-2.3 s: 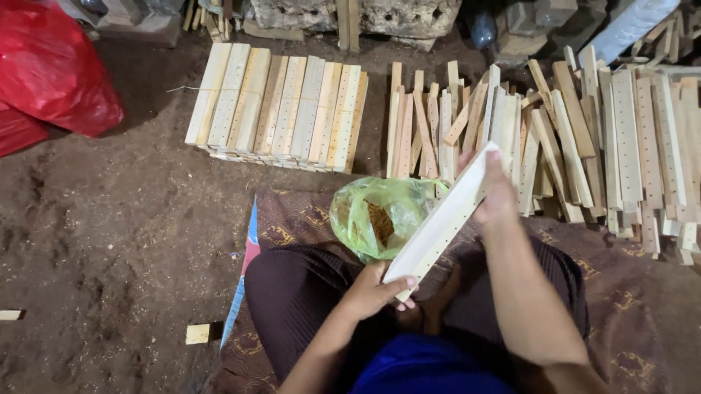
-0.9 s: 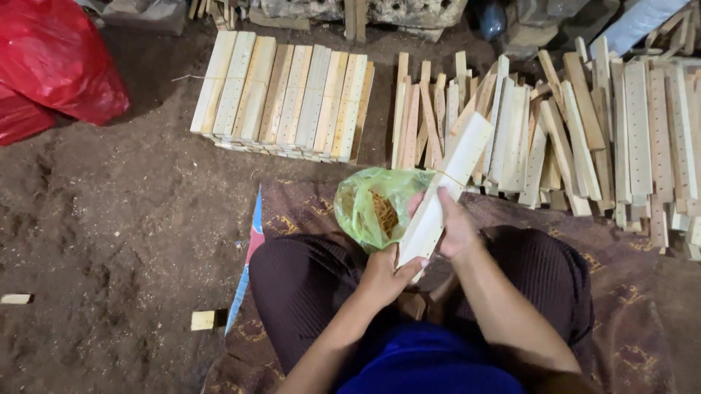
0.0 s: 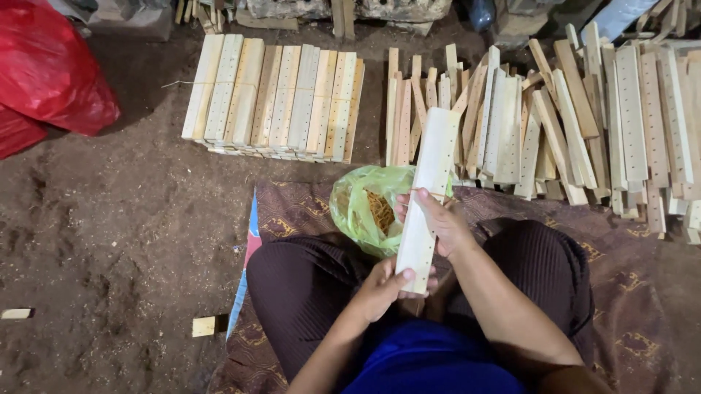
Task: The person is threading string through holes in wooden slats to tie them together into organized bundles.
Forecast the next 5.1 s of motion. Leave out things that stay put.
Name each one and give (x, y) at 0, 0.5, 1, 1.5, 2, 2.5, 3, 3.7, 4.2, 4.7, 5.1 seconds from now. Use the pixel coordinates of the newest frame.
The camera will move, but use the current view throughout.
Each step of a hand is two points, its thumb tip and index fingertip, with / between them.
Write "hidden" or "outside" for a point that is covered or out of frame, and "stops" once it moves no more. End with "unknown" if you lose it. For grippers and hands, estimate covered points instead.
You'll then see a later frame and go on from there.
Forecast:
pale wooden slat bundle: (427, 201) (435, 201) (427, 199) (383, 167) (285, 93) (265, 84) (250, 78) (260, 88) stops
cream and tan drilled slat bundle: hidden hidden hidden hidden hidden hidden hidden (498, 111) (500, 121) (518, 141) (454, 179)
left hand: (411, 272)/(422, 262) (418, 271)/(417, 261) (418, 279)/(413, 264) (384, 238)/(383, 224) (283, 158)/(278, 163) (272, 140)/(266, 149) (251, 138)/(241, 146) (283, 146)/(272, 150) (432, 196)/(429, 189) (469, 207)/(460, 201) (459, 182)/(449, 186)
right hand: (419, 193)/(412, 193) (428, 187)/(427, 183) (436, 175)/(418, 173) (399, 157)/(391, 156) (301, 98)/(309, 91) (287, 92)/(292, 82) (241, 102)/(258, 77) (471, 178)/(472, 171) (488, 173)/(513, 159) (511, 189)/(520, 189) (461, 246)/(464, 227)

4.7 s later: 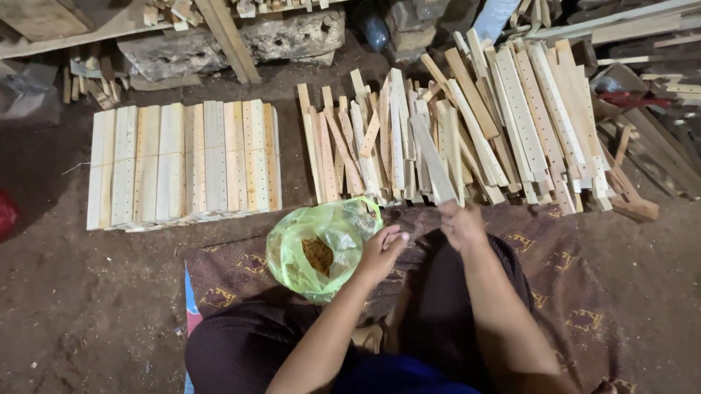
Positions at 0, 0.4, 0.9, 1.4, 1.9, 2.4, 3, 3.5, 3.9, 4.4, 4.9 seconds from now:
cream and tan drilled slat bundle: (434, 160) (384, 213) (349, 216) (332, 228) (338, 227) (312, 241) (350, 225) (341, 234) (338, 226) (347, 229) (355, 227)
left hand: (405, 235)/(398, 228) (389, 214)/(384, 217) (353, 225)/(354, 221) (343, 236)/(351, 236) (357, 245)/(365, 253) (315, 242)/(322, 249) (371, 234)/(363, 233) (356, 252)/(351, 246) (354, 246)/(353, 239) (364, 245)/(351, 240) (372, 243)/(365, 234)
right hand: (440, 205)/(448, 203) (406, 278)/(404, 257) (389, 275)/(393, 253) (383, 298)/(382, 269) (381, 280)/(382, 293) (481, 171)/(485, 170) (402, 244)/(398, 236) (431, 136)/(427, 132) (433, 101)/(439, 104) (480, 163)/(478, 161) (407, 270)/(414, 237)

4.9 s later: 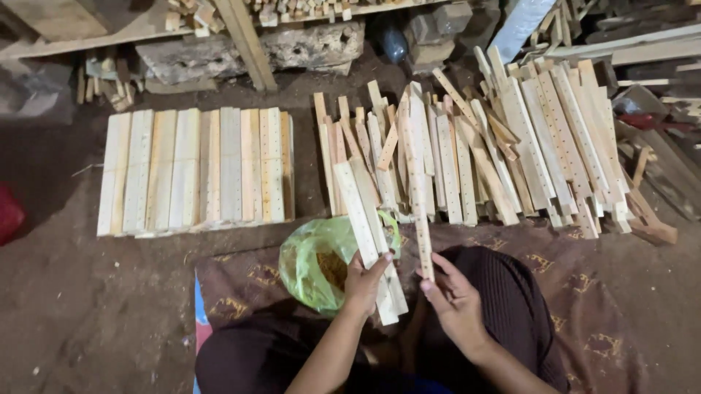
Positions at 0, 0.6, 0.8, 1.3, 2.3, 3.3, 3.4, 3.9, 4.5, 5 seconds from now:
cream and tan drilled slat bundle: (370, 241) (361, 251) (362, 251) (365, 258) (356, 257) (343, 272) (343, 271) (329, 269) (337, 275) (327, 278)
left hand: (387, 258)/(379, 248) (382, 276)/(375, 263) (384, 278)/(374, 260) (388, 275)/(379, 265) (380, 276)/(365, 262) (361, 265)/(348, 257) (361, 265)/(348, 258) (341, 259)/(334, 252) (351, 265)/(344, 261) (337, 265)/(335, 255)
right hand: (424, 288)/(432, 255) (394, 328)/(401, 291) (395, 329)/(400, 293) (390, 312)/(389, 301) (382, 331)/(388, 312) (450, 274)/(400, 275) (441, 273)/(399, 279) (386, 309)/(383, 306) (370, 333)/(372, 329) (370, 317)/(360, 319)

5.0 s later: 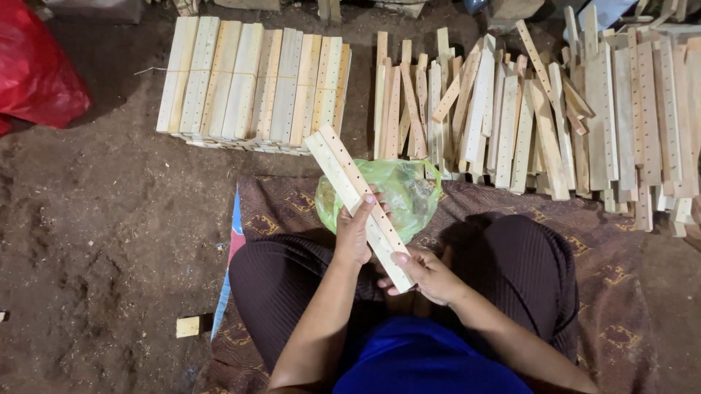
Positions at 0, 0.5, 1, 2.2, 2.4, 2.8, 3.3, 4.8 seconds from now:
cream and tan drilled slat bundle: (360, 208) (346, 210) (332, 209) (338, 215) (339, 218) (348, 217) (348, 216) (399, 231)
green plastic bag of rubber bands: (378, 201) (378, 201) (378, 201) (378, 201) (378, 201) (373, 200) (409, 218) (402, 227)
left hand: (373, 196)/(372, 188) (354, 195)/(354, 188) (335, 194)/(336, 192) (344, 199)/(346, 192) (344, 202)/(347, 197) (354, 204)/(356, 197) (356, 202)/(352, 198) (406, 238)/(402, 230)
right hand: (395, 253)/(383, 255) (388, 247)/(390, 255) (385, 198)/(387, 188) (387, 202)/(385, 195) (394, 197)/(390, 188) (400, 210)/(388, 196) (438, 220)/(448, 223) (431, 174)/(443, 131)

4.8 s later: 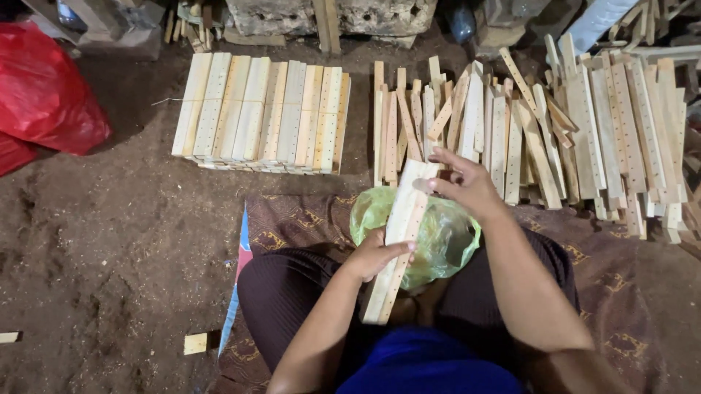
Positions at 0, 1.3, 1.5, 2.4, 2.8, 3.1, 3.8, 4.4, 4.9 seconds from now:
cream and tan drilled slat bundle: (400, 241) (374, 224) (394, 221) (398, 240) (432, 204) (423, 206) (416, 200) (414, 211) (408, 209)
left hand: (407, 248)/(403, 242) (379, 207)/(380, 216) (409, 218)/(400, 215) (409, 252)/(405, 242) (412, 266)/(406, 255) (410, 267)/(407, 258) (416, 265)/(409, 257) (415, 271)/(409, 263) (413, 266)/(408, 260)
right hand: (428, 186)/(438, 147) (434, 204)/(443, 230) (427, 184)/(428, 158) (427, 146)/(415, 135) (465, 129)/(446, 136) (457, 153)/(426, 158) (416, 170)/(408, 174) (414, 189)/(404, 200) (434, 179)/(417, 184)

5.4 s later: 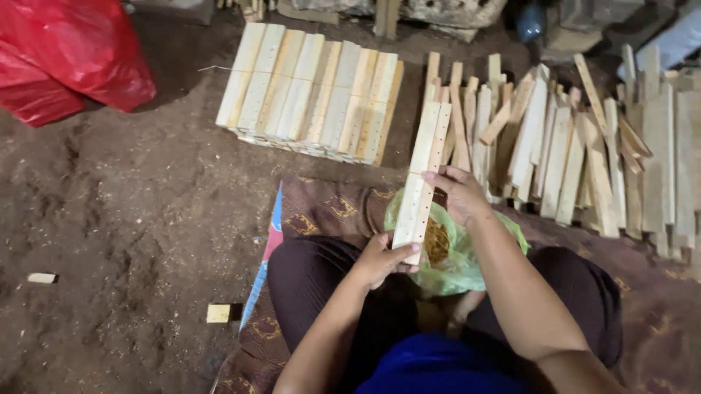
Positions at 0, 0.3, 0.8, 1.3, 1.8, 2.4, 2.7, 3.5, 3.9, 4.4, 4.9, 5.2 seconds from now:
cream and tan drilled slat bundle: (421, 184) (366, 116) (331, 94) (330, 92) (323, 96) stops
pinkish wooden slats: (441, 133) (441, 133) (441, 133) (441, 133) (436, 123) (448, 150) (435, 188) (453, 202) (432, 200) (442, 204) (445, 213) (450, 211)
left hand: (419, 247)/(413, 240) (354, 183)/(351, 181) (323, 146)/(318, 151) (323, 149)/(313, 155) (311, 155)/(308, 161) (406, 185)/(403, 184) (442, 203)/(433, 196) (446, 221)/(452, 217) (462, 230)/(451, 216) (439, 208)/(448, 220) (452, 217)/(445, 226) (450, 214)/(451, 228)
right hand: (428, 175)/(436, 174) (369, 111)/(380, 106) (336, 90)/(352, 84) (327, 97)/(334, 81) (423, 157)/(433, 156) (445, 187)/(447, 191) (499, 184)/(513, 184) (460, 293)/(458, 277) (459, 294)/(462, 263) (453, 283)/(447, 264) (446, 286)/(441, 280) (464, 273)/(459, 275)

